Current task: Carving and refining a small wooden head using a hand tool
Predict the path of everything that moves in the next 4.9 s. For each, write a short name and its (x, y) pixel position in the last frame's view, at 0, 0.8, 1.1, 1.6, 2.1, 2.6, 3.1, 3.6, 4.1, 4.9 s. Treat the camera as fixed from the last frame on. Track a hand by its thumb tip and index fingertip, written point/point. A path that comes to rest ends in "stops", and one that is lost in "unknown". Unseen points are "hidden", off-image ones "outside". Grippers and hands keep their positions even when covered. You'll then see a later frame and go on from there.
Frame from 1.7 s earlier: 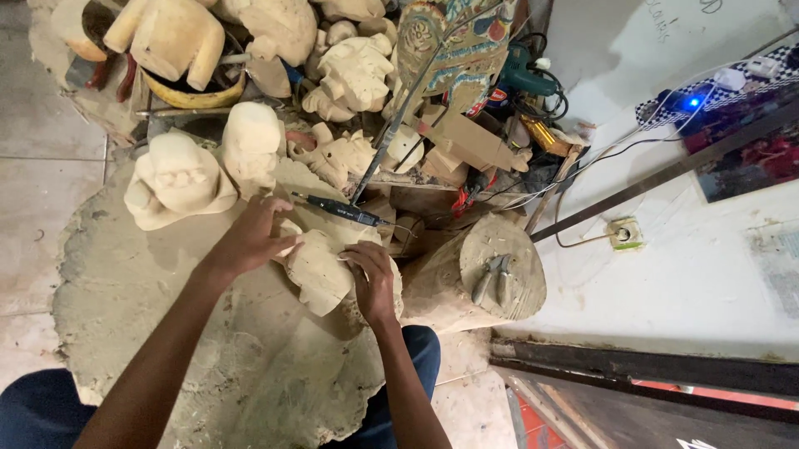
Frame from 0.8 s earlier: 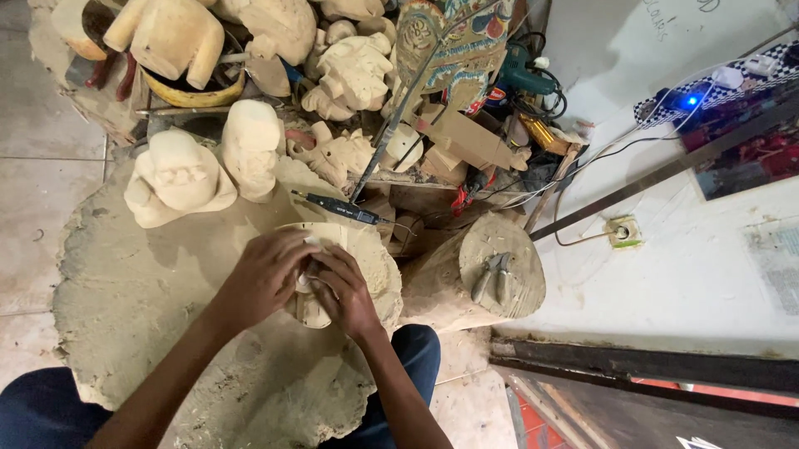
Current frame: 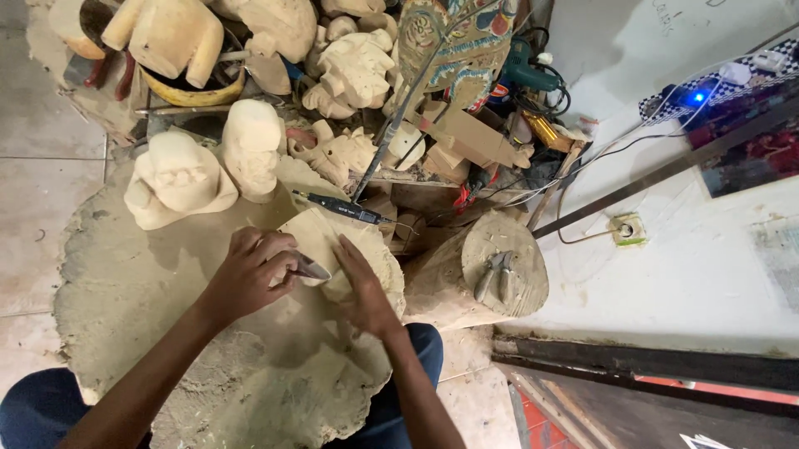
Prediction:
small folded grey sandpaper: (311, 268) (301, 262) (313, 253) (314, 247) (314, 240) hidden hidden hidden hidden hidden
left hand: (289, 272)/(288, 267) (298, 259)/(296, 257) (312, 262)/(321, 245) (316, 256)/(327, 249) (320, 252)/(334, 239) (319, 251)/(331, 241) (318, 242)/(325, 239) (330, 242)/(332, 241) (328, 240)/(329, 240) (301, 227)/(304, 230)
right hand: (323, 302)/(332, 240) (345, 270)/(348, 230) (338, 253)/(340, 234) (311, 280)/(338, 236) (334, 260)/(337, 237) stops

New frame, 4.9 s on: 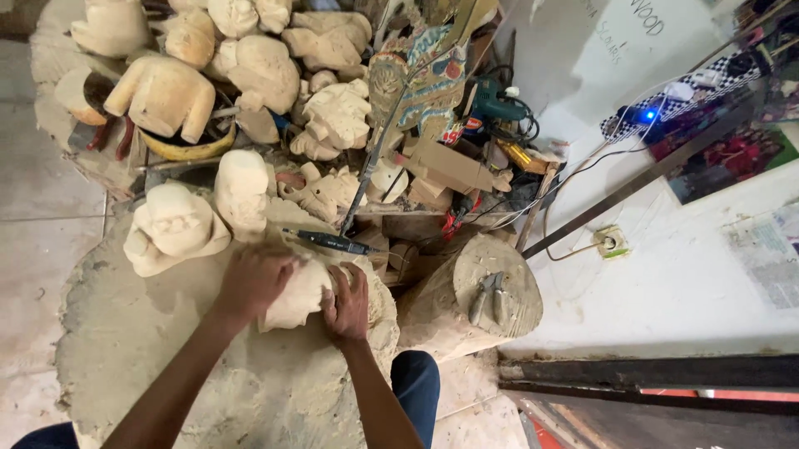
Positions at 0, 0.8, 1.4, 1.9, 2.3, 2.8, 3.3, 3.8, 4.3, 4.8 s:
small folded grey sandpaper: hidden hidden (290, 279) (296, 275) (301, 272) (294, 263) (295, 261) hidden hidden hidden
left hand: (292, 262)/(295, 265) (310, 283)/(318, 276) (294, 293)/(303, 275) (290, 261)/(289, 258) (305, 263)/(297, 277) (296, 264)/(294, 261) (298, 265)/(291, 265) (318, 275)/(323, 277) (318, 278)/(313, 279) (292, 265)/(290, 263)

